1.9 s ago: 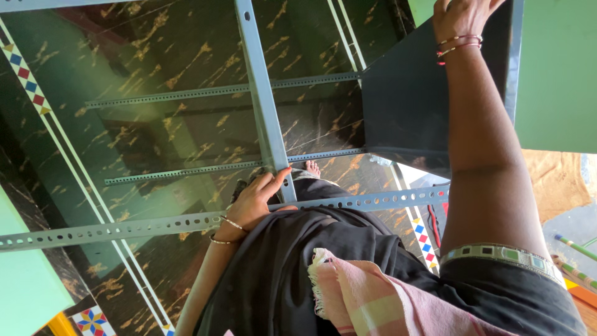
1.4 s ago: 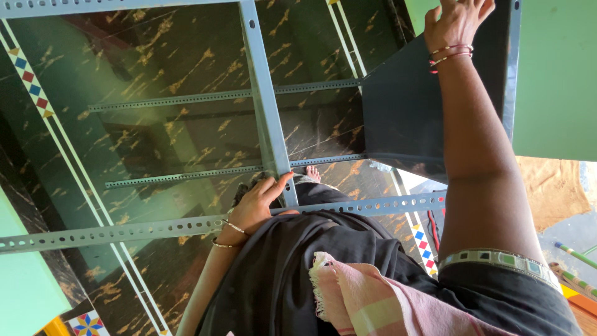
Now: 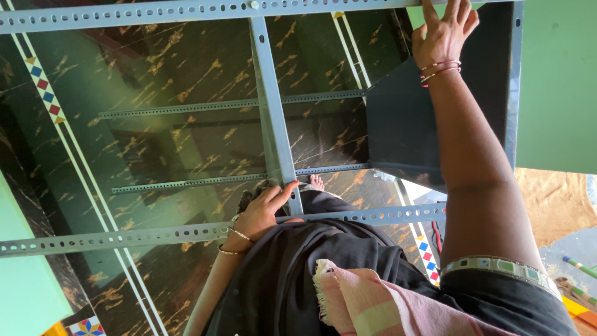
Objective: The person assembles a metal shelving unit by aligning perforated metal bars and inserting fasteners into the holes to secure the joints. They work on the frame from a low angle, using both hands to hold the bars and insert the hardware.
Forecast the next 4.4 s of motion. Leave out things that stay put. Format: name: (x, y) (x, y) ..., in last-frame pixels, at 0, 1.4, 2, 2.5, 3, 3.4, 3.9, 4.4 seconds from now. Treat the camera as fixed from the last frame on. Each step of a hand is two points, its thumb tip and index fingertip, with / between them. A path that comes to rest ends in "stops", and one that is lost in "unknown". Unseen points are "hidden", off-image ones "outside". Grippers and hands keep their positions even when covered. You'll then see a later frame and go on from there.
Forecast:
right hand: (430, 34)/(429, 0) (407, 36)/(407, 1) (399, 39)/(401, 2) (396, 38)/(396, 1) (393, 38)/(390, 3) (389, 38)/(384, 4) (382, 40)/(381, 3) (378, 37)/(375, 1)

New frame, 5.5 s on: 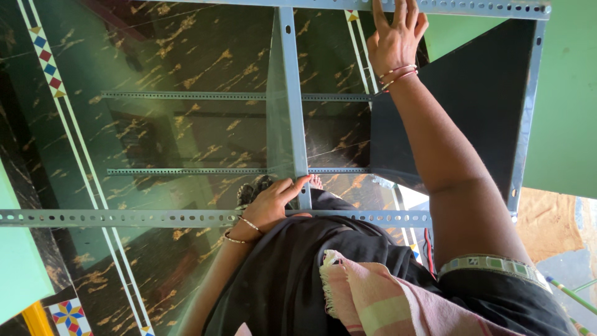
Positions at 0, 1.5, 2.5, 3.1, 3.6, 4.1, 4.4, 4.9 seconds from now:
right hand: (380, 37)/outside (371, 36)/outside (359, 42)/(353, 2) (350, 38)/outside (343, 37)/outside (332, 34)/outside (332, 37)/outside (324, 33)/outside

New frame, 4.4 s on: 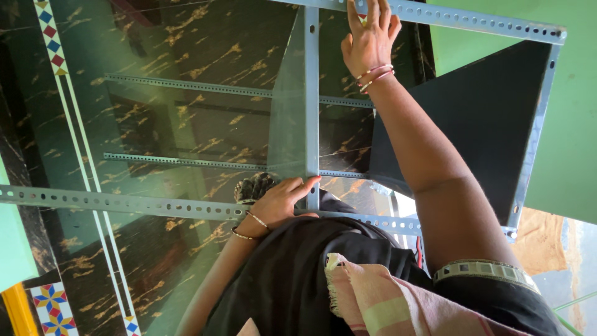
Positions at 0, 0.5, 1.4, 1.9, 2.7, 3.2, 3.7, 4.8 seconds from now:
grey metal shelving frame: (312, 110) (314, 111) (315, 111) (316, 112) (316, 110) (315, 111) (316, 125) (320, 113)
left hand: (318, 219)/(317, 176) (318, 219)/(317, 176) (319, 220)/(319, 177) (319, 220)/(319, 177) (320, 221)/(320, 178) (315, 209)/(319, 167) (319, 205)/(324, 160) (321, 199)/(326, 155)
right hand: (352, 40)/outside (345, 36)/outside (336, 41)/(334, 1) (334, 35)/outside (331, 31)/outside (346, 94)/(343, 80) (327, 220)/(329, 193) (489, 233)/(524, 219)

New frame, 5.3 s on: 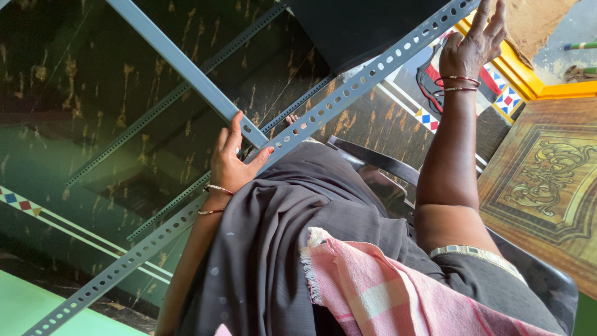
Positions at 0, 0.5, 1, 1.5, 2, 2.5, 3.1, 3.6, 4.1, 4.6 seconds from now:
right hand: (464, 48)/outside (466, 56)/outside (465, 57)/(464, 6) (454, 65)/(459, 13) (450, 67)/(452, 17) (441, 70)/(442, 23) (429, 78)/(430, 36) (426, 80)/(423, 38) (421, 83)/(416, 45) (414, 86)/(407, 52)

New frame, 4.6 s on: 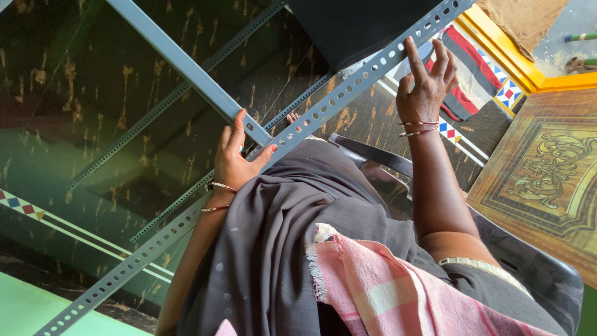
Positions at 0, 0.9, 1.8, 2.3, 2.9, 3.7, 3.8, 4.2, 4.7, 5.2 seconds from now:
right hand: (414, 80)/(407, 44) (403, 86)/(392, 56) (397, 92)/(383, 62) (391, 94)/(375, 66) (384, 104)/(370, 74) (374, 113)/(355, 87) (374, 113)/(354, 87) (369, 112)/(350, 90) (363, 118)/(344, 96) (359, 117)/(340, 100)

